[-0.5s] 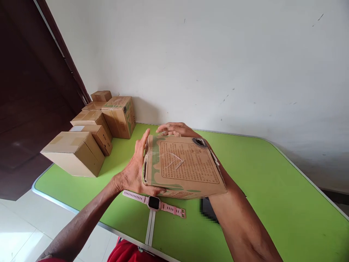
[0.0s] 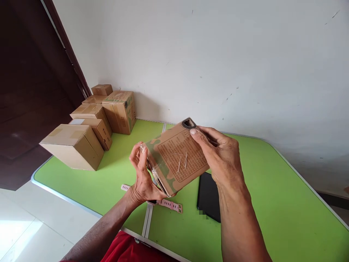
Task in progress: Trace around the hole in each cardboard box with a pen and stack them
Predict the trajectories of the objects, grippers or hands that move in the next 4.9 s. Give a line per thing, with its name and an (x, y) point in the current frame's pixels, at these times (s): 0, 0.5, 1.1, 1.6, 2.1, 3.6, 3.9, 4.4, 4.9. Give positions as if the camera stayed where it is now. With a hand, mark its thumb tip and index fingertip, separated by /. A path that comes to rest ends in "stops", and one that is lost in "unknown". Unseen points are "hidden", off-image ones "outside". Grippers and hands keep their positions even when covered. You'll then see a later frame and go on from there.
coconut-print cardboard box with corner hole: (177, 157) (174, 159) (160, 160) (152, 162) (166, 154) (163, 150) (162, 151) (160, 152) (165, 151)
black and clear pen: (231, 180) (231, 180) (231, 180) (231, 180) hidden (239, 132) (212, 131) (188, 132) (213, 159)
left hand: (185, 193)/(145, 147) (184, 189)/(153, 150) (148, 155)/(144, 145) (152, 132)/(154, 131) (166, 148)/(158, 124) (161, 144)/(153, 121) (161, 144)/(153, 122) (160, 143)/(153, 121) (164, 144)/(155, 120)
right hand: (191, 129)/(189, 128) (187, 129)/(186, 125) (164, 129)/(157, 122) (161, 131)/(152, 124) (204, 151)/(216, 148) (224, 131)/(242, 134) (213, 122)/(196, 118) (175, 128)/(180, 132) (203, 130)/(193, 120)

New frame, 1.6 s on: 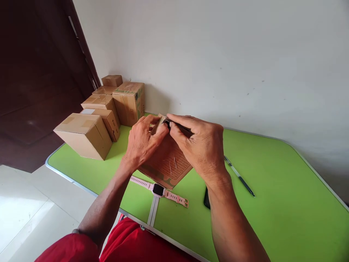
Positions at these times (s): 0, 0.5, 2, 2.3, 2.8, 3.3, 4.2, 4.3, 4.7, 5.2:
coconut-print cardboard box with corner hole: (164, 154) (178, 148) (175, 144) (174, 145) (171, 145) (177, 144) (171, 145) stops
black and clear pen: (239, 176) hidden (274, 121) (235, 121) (204, 122) (235, 146) (208, 131) (209, 132) (209, 134) (223, 129)
left hand: (165, 123)/(166, 124) (179, 141)/(171, 116) (174, 137)/(166, 113) (174, 137)/(166, 114) (173, 136)/(166, 113) (177, 137)/(168, 112) (174, 137)/(166, 112) stops
right hand: (176, 122)/(167, 115) (219, 147)/(232, 145) (257, 123)/(281, 125) (241, 113)/(219, 109) (194, 119)/(198, 124) (233, 119)/(222, 108) (188, 122)/(193, 121) (187, 123)/(186, 123) (186, 125)/(180, 125) (201, 117)/(197, 120)

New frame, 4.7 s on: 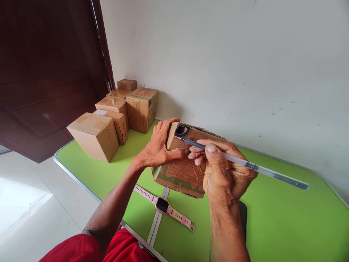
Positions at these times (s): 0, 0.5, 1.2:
black and clear pen: (242, 162) (260, 159) (207, 171)
right hand: (206, 143)/(200, 141) (226, 137)/(220, 139) (202, 171)/(202, 170)

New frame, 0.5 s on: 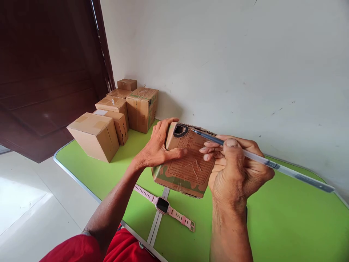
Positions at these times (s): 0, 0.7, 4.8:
coconut-print cardboard box with corner hole: (184, 160) (187, 158) (182, 144)
black smartphone: (246, 224) (246, 224) (248, 202)
black and clear pen: (262, 160) (207, 172) (215, 178)
left hand: (189, 152)/(181, 124) (188, 150)/(178, 122) (177, 136)/(169, 116)
right hand: (227, 138)/(221, 139) (203, 172)/(202, 170) (244, 194)/(261, 208)

